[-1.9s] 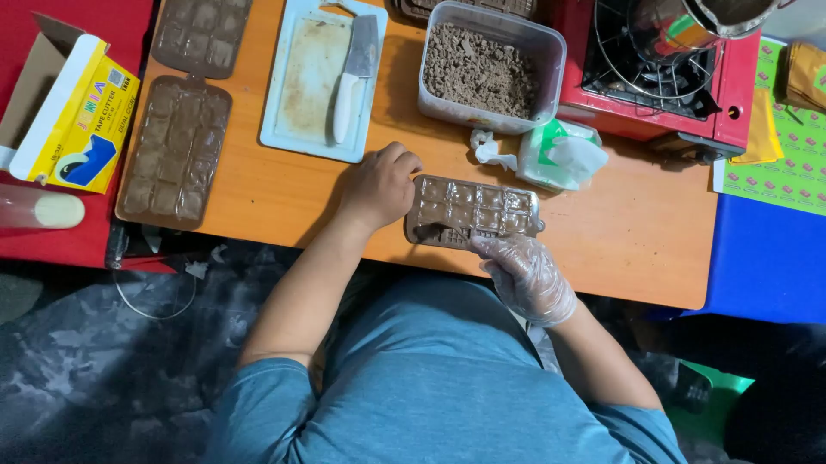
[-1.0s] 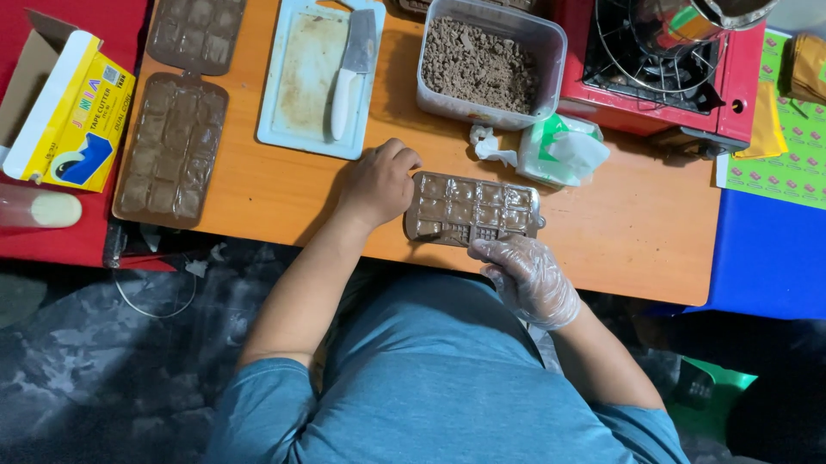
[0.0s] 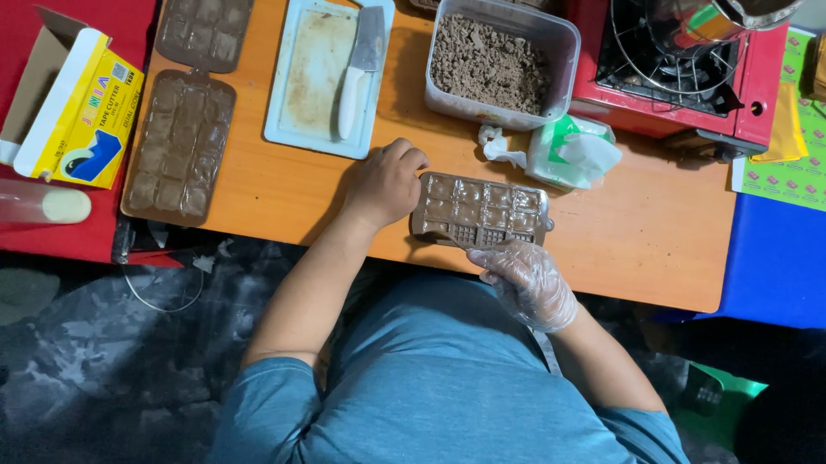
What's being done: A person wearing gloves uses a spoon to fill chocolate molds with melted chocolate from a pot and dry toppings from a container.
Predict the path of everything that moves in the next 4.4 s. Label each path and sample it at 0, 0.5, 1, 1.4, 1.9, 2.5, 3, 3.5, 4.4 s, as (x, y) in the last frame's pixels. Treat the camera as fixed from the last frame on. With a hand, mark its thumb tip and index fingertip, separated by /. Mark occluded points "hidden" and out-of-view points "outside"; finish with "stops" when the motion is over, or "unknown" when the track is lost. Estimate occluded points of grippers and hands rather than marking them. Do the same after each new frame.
metal spoon: (454, 242) (456, 243) (471, 245) (476, 244) (475, 243) (472, 245) (484, 231) (524, 219) outside
right hand: (486, 271)/(472, 256) (483, 276)/(469, 259) (496, 280)/(485, 262) (501, 278)/(491, 262) (496, 268)/(487, 256) (496, 272)/(486, 259) (509, 257)/(499, 241) (601, 194)/(593, 194) outside

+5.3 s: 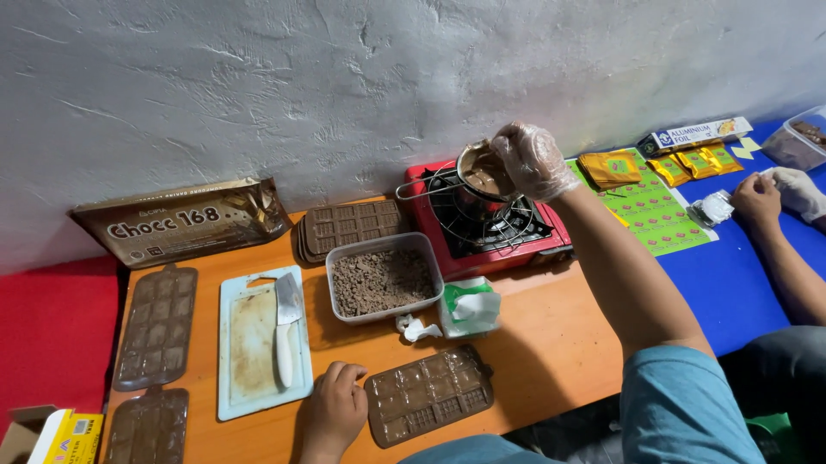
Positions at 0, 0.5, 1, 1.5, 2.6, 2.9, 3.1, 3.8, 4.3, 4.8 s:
metal spoon: (488, 160) (488, 166) (507, 173) (522, 168) (429, 399) (420, 417) (416, 424) (412, 435) (406, 431) (407, 429)
right hand: (499, 139)/(497, 143) (506, 143)/(499, 146) (549, 148)/(545, 151) (570, 158)/(569, 164) (475, 376)/(470, 382) (458, 419)/(455, 421) (460, 431)/(455, 427) (466, 446)/(459, 441) (456, 438)/(450, 436) (453, 434)/(445, 430)

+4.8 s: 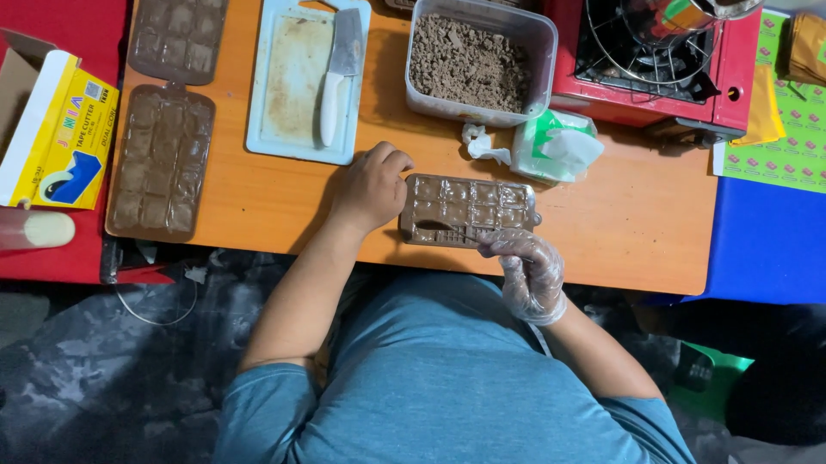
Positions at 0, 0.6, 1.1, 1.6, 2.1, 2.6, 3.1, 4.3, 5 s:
metal spoon: (456, 231) (469, 235) (463, 232) (465, 236) (466, 235) (472, 236) (472, 236) (471, 241) (464, 243)
right hand: (507, 255)/(494, 248) (533, 239)/(520, 235) (520, 239)/(511, 236) (519, 244)/(507, 240) (523, 245)/(510, 239) (529, 247)/(517, 243) (526, 246)/(514, 241) (521, 273)/(510, 264) (517, 274)/(503, 266)

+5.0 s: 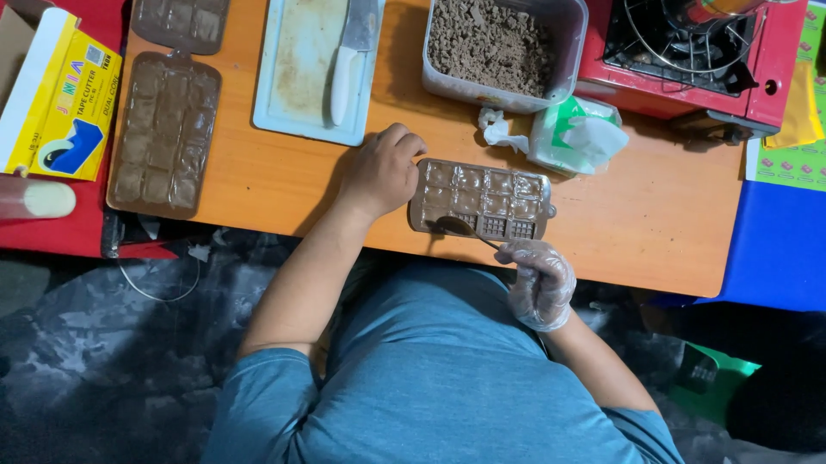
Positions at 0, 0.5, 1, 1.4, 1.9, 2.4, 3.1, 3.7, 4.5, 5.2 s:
metal spoon: (476, 235) (482, 230) (485, 225) (468, 220) (458, 216) (486, 223) (543, 202) outside outside outside
left hand: (404, 158)/(419, 154) (404, 159)/(420, 154) (404, 158)/(419, 155) (405, 158)/(418, 156) (406, 159)/(418, 158) (405, 159)/(419, 155) (415, 146)/(429, 139) (421, 142)/(435, 135) (410, 154)/(424, 146) (410, 153)/(425, 145)
right hand: (530, 269)/(515, 260) (535, 267)/(524, 253) (539, 264)/(529, 250) (516, 251)/(509, 242) (505, 244)/(498, 235) (546, 258)/(534, 249) (617, 194)/(609, 198) outside outside outside

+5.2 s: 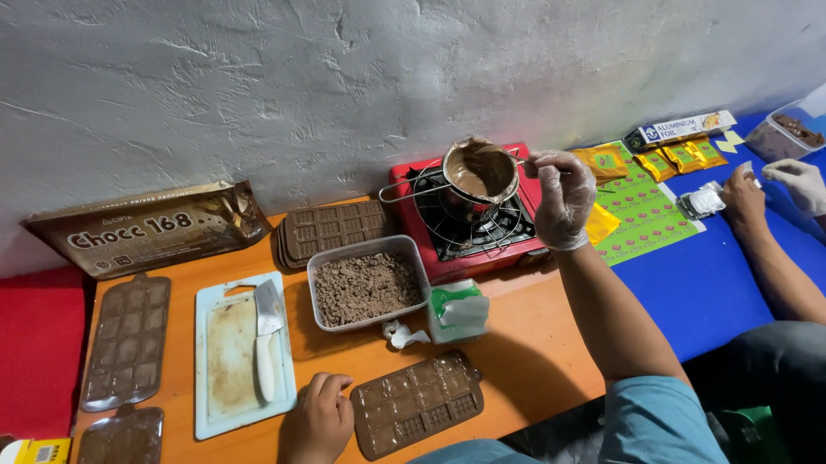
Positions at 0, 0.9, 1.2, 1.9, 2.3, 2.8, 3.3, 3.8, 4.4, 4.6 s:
metal spoon: (503, 156) (506, 169) (500, 176) (493, 177) (502, 171) (514, 165) (503, 208) (392, 277) (362, 307) (369, 303)
left hand: (337, 398)/(348, 383) (339, 396)/(349, 382) (340, 396)/(350, 383) (338, 397)/(350, 384) (337, 397)/(350, 384) (339, 396)/(350, 385) (335, 395)/(345, 377) (333, 355)/(314, 324) (336, 331)/(314, 304) (337, 331)/(314, 305)
right hand: (548, 167)/(539, 168) (552, 177)/(543, 175) (546, 175)/(542, 175) (541, 173)/(534, 175) (557, 171)/(540, 160) (573, 176)/(560, 163) (570, 236)/(560, 225) (441, 274)/(422, 264) (376, 315)/(370, 315) (400, 312)/(389, 315)

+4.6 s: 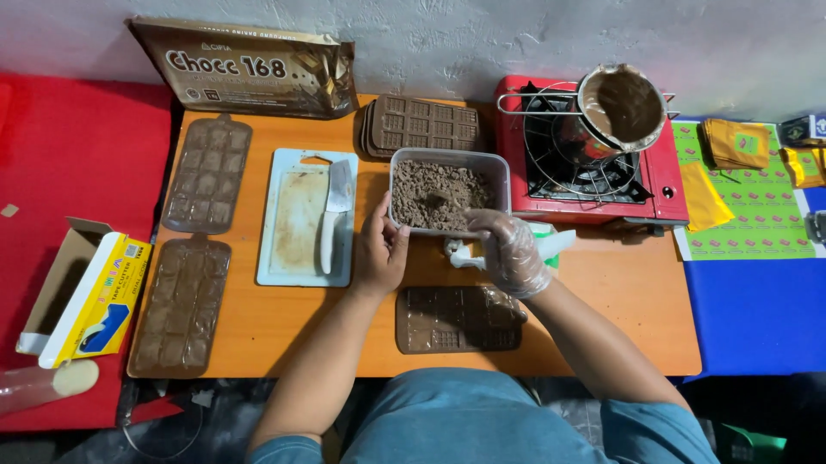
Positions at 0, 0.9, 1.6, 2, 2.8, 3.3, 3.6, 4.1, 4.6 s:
metal spoon: (450, 210) (439, 224) (456, 203) (468, 203) (488, 196) (499, 192) (503, 189) (502, 190) (480, 193)
right hand: (480, 229)/(466, 229) (448, 228)/(437, 233) (505, 209)/(480, 208) (523, 207)/(497, 209) (553, 204)/(529, 204) (574, 200)/(550, 200) (581, 198)/(555, 198) (569, 198)/(546, 199) (505, 206)/(491, 195)

